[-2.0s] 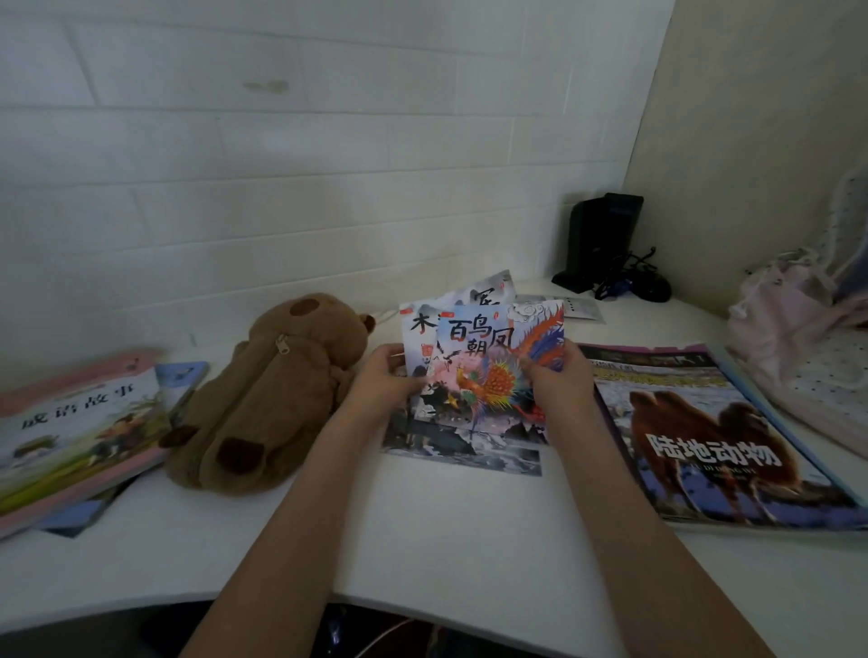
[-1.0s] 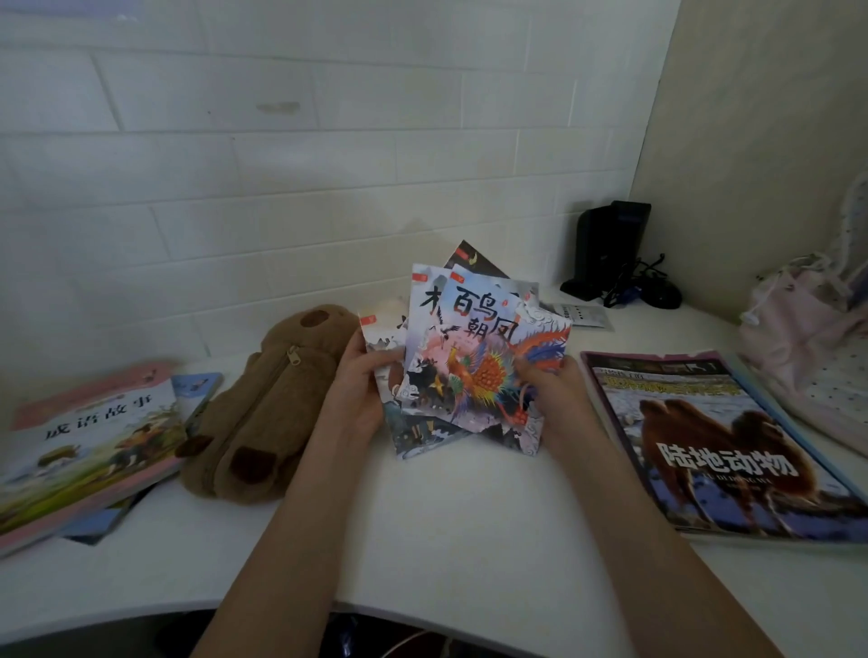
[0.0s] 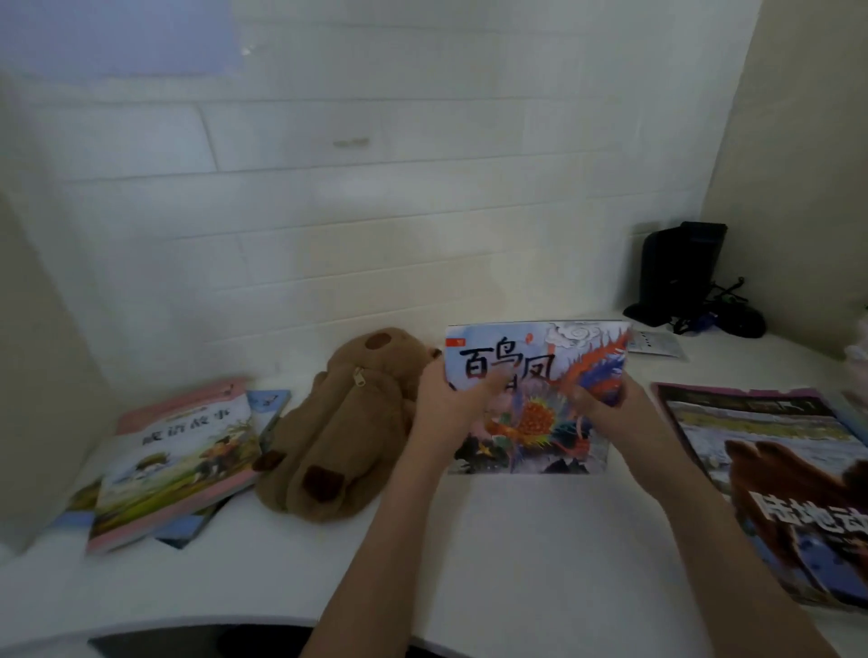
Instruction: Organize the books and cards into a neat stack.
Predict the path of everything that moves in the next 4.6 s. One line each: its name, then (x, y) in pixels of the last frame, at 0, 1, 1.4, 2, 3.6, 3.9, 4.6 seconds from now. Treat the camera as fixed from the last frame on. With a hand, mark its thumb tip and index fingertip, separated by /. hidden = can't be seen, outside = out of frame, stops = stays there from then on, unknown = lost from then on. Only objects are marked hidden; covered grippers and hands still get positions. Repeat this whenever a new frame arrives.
picture booklets with phoenix cover: (532, 397) (537, 468) stops
pink idiom storybook: (179, 459) (179, 459) (185, 456) (170, 450) (651, 364) (789, 454) (770, 489)
White Snake picture booklet: (183, 532) (183, 532) (183, 532) (183, 532) (183, 532) (213, 466) (212, 436)
brown capybara plush doll: (350, 423) (321, 432) (350, 417) (355, 445) stops
left hand: (506, 362)/(496, 346) (381, 374)/(388, 356) (225, 446)/(189, 440) (182, 455)/(163, 459) (325, 393)/(311, 390) (313, 435)/(279, 452) (272, 374)/(273, 375)
right hand: (560, 379)/(563, 380) (435, 391)/(418, 365) (326, 457)/(304, 442) (231, 454)/(274, 428) (685, 340)/(668, 367) (815, 422)/(816, 435) (787, 476)/(830, 433)

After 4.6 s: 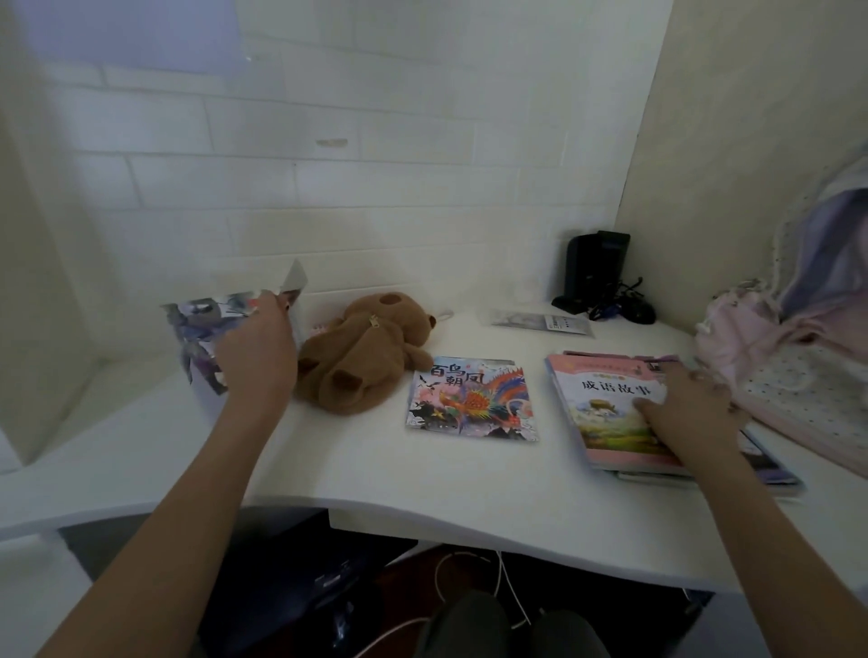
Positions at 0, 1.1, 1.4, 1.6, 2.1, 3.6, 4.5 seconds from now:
pink idiom storybook: (627, 411) (625, 410) (625, 410) (625, 410) (625, 410) (648, 455) (610, 457)
White Snake picture booklet: (231, 339) (380, 282) (397, 319) (404, 264) (468, 394) (653, 409) (612, 412)
large books with camel cover: (753, 461) (753, 461) (753, 461) (753, 461) (753, 461) (664, 462) (586, 400)
left hand: (260, 318)/(259, 321) (434, 327)/(432, 321) (406, 298)/(376, 304) (386, 239)/(374, 263) (446, 389)/(427, 370) (616, 388)/(562, 366) (590, 364)/(552, 355)
right hand: (639, 403)/(668, 374) (426, 282)/(413, 287) (460, 266)/(432, 272) (455, 288)/(483, 279) (486, 387)/(509, 361) (707, 371)/(715, 408) (645, 397)/(658, 409)

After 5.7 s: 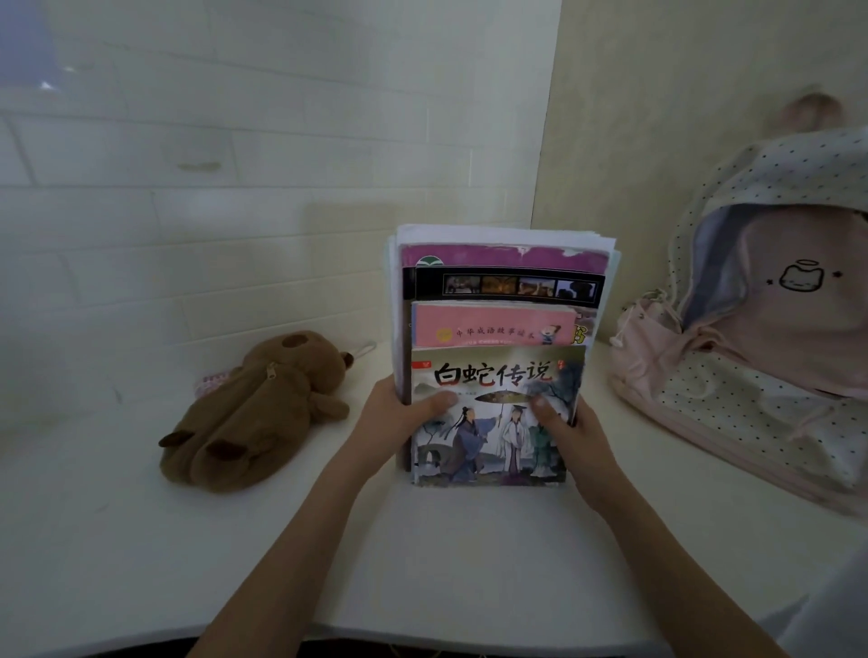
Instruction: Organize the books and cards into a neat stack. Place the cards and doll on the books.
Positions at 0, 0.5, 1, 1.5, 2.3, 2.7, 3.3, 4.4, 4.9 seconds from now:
pink idiom storybook: (491, 332) (465, 400) (459, 399) (459, 399) (459, 399) hidden hidden hidden hidden
White Snake picture booklet: (494, 418) (483, 460) (479, 469) (479, 469) (479, 469) (479, 469) (479, 469) hidden (456, 507)
large books with camel cover: (502, 292) (475, 446) (482, 517) (482, 517) (482, 517) (482, 517) (482, 517) (482, 517) (443, 523)
brown capybara plush doll: (258, 411) (258, 411) (258, 411) (258, 411) (258, 411) (258, 411) (258, 411) (479, 424) (442, 421)
clear packet of cards: (465, 346) (465, 346) (465, 346) (470, 343) (459, 304) (473, 351) (464, 452) hidden hidden
left hand: (462, 395)/(443, 404) (447, 414)/(425, 433) (464, 424)/(463, 393) (445, 351)/(455, 339) (465, 311)/(441, 277) (464, 325)/(436, 316) (375, 415)/(343, 360) (504, 423)/(497, 407) (418, 403)/(404, 393)
right hand: (529, 394)/(523, 379) (506, 418)/(547, 451) (476, 427)/(478, 401) (495, 346)/(483, 338) (459, 308)/(481, 301) (479, 328)/(477, 325) (491, 393)/(491, 387) (506, 392)/(501, 403) (465, 393)/(455, 402)

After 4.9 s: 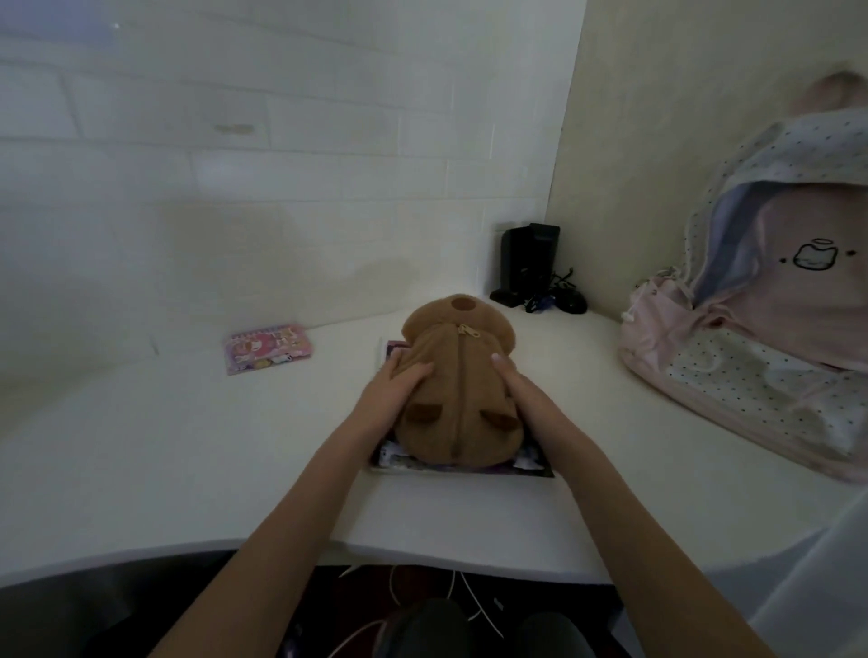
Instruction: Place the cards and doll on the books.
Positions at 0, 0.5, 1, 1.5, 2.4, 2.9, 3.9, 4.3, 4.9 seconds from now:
White Snake picture booklet: (468, 464) (352, 456) (397, 427) stops
large books with camel cover: (461, 468) (338, 460) (389, 452) stops
brown capybara plush doll: (458, 383) (339, 375) (333, 371) stops
small pink card box: (267, 349) (267, 349) (267, 349) (267, 349) (267, 349) (267, 349) (267, 349) (267, 349) (245, 341)
pink polka-dot schoolbag: (773, 292) (773, 292) (773, 292) (832, 292) (670, 309) (562, 336) (540, 393) (535, 386) (524, 353)
left hand: (441, 359)/(425, 353) (306, 345)/(307, 341) (464, 296)/(445, 288) (773, 323)/(740, 247) (592, 253)/(583, 266) (554, 348)/(552, 331) (506, 350)/(495, 338) (483, 331)/(482, 338) (270, 350)/(255, 329)
right hand: (486, 351)/(473, 363) (377, 345)/(407, 338) (501, 307)/(500, 287) (814, 259)/(795, 196) (825, 194)/(828, 166) (517, 371)/(512, 377) (514, 351)/(511, 327) (502, 314)/(495, 310) (285, 323)/(290, 321)

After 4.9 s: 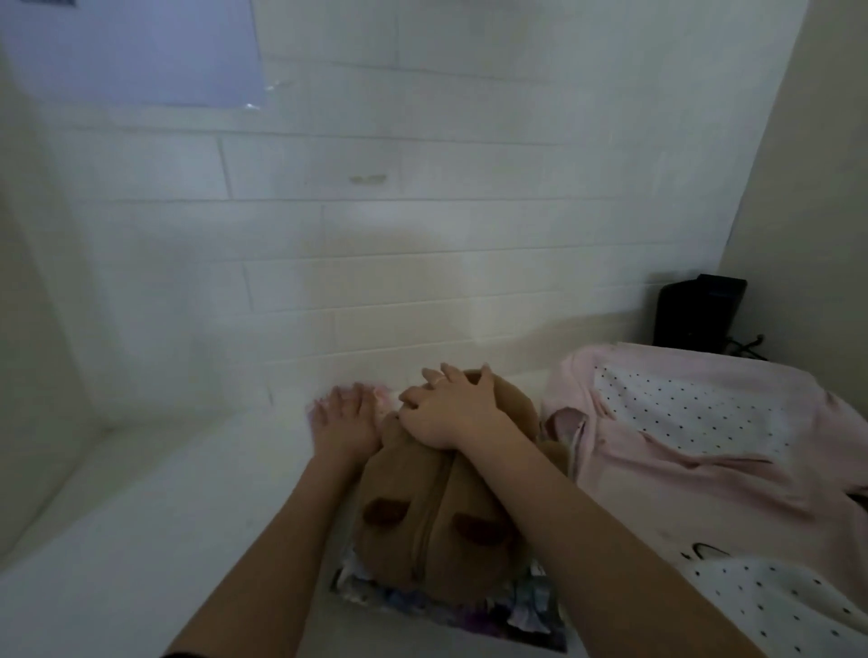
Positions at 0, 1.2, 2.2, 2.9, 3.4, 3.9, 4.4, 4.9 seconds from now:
small pink card box: (353, 404) (736, 409) (713, 432) (703, 410) (708, 414) hidden hidden hidden
pink polka-dot schoolbag: (719, 482) (759, 545) (752, 514) (746, 501) (735, 498) (730, 499) stops
left hand: (377, 414)/(364, 386) (670, 441)/(660, 434) (697, 442)/(681, 388) (681, 446)/(665, 376) (679, 442)/(665, 383) (690, 464)/(678, 475) (678, 455)/(670, 436) (663, 441)/(664, 416)
right hand: (397, 396)/(402, 388) (728, 383)/(717, 380) (745, 442)/(712, 396) (707, 454)/(695, 428) (693, 455)/(687, 431) (698, 444)/(689, 439) (693, 428)/(704, 390) (696, 440)/(698, 418)

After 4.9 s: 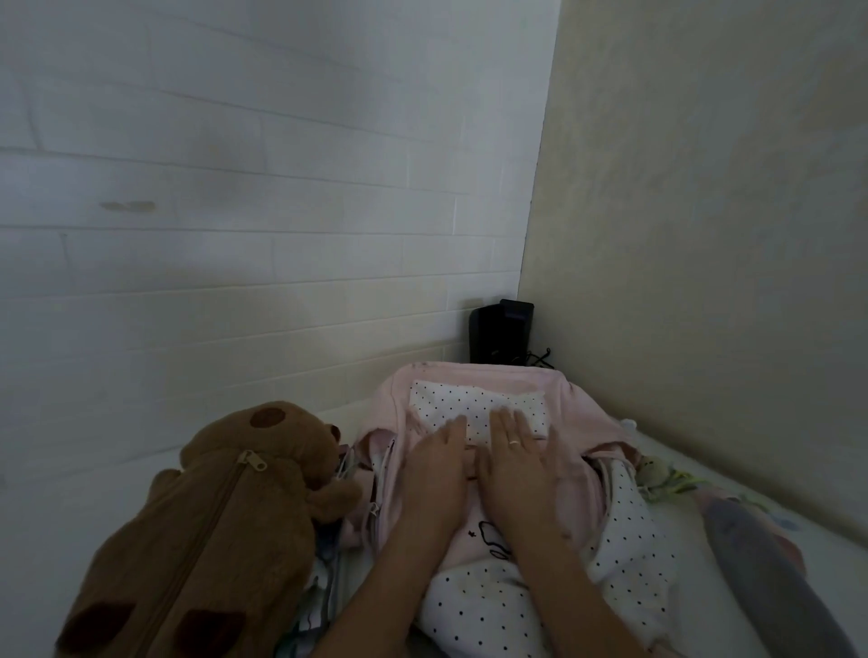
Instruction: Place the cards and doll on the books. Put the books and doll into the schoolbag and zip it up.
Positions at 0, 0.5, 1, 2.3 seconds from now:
White Snake picture booklet: (300, 643) (300, 643) outside hidden
brown capybara plush doll: (210, 536) (210, 536) (206, 552) (161, 529)
pink polka-dot schoolbag: (502, 502) (524, 502) stops
left hand: (460, 453)/(463, 429) (366, 399)/(382, 394) (177, 483)/(162, 528) (80, 560)/(80, 451)
right hand: (482, 448)/(492, 427) (390, 441)/(399, 402) (307, 510)/(306, 578) (192, 532)/(252, 450)

